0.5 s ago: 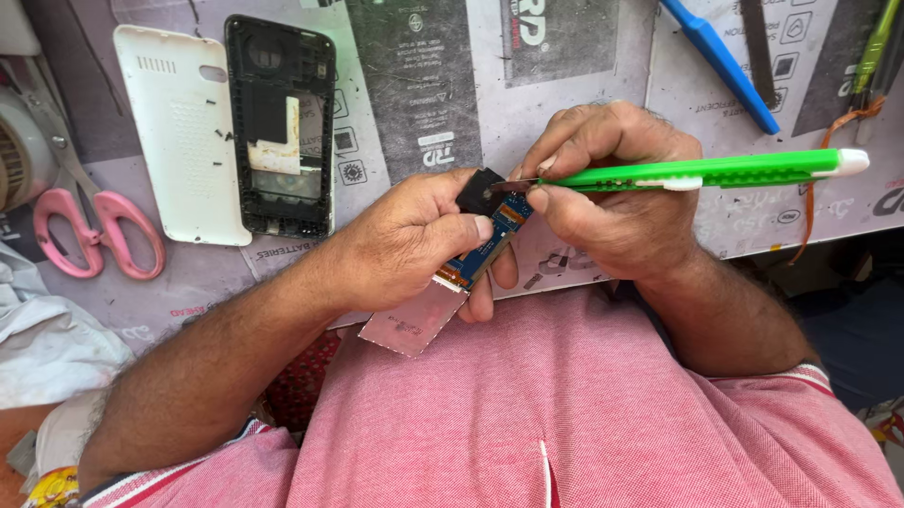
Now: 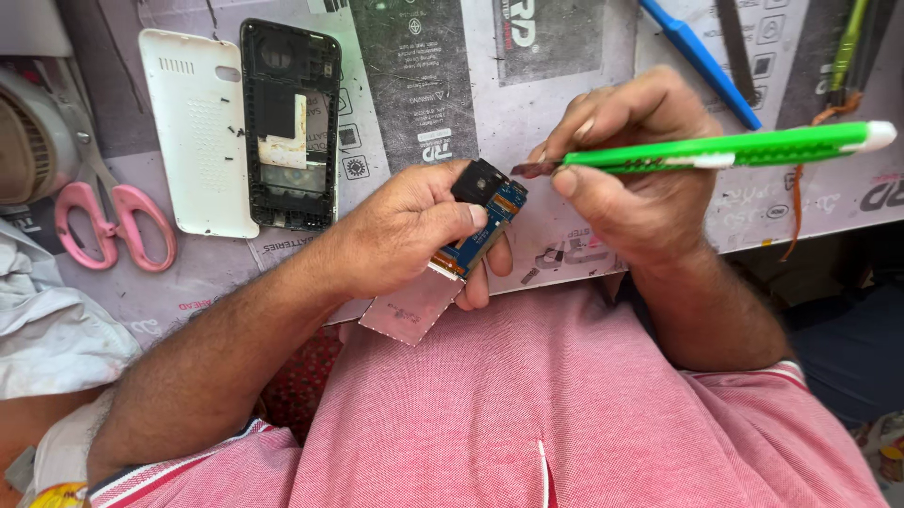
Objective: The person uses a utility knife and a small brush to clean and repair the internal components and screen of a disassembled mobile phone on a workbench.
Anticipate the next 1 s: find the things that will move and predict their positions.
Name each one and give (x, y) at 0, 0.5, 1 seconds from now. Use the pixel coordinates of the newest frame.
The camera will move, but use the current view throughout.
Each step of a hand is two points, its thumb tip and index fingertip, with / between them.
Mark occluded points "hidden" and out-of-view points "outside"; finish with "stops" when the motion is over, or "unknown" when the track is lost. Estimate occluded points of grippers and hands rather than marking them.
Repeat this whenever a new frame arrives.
green utility knife: (710, 152) (621, 69) (543, 45)
blue phone circuit board with attached screen: (448, 257) (436, 247) (437, 228)
blue-handled brush: (695, 51) (695, 51) outside
left hand: (479, 212)/(507, 217) (471, 199)/(496, 197) (468, 179)/(493, 182)
right hand: (560, 167)/(595, 137) (590, 166)/(622, 140) (697, 47)/(717, 38)

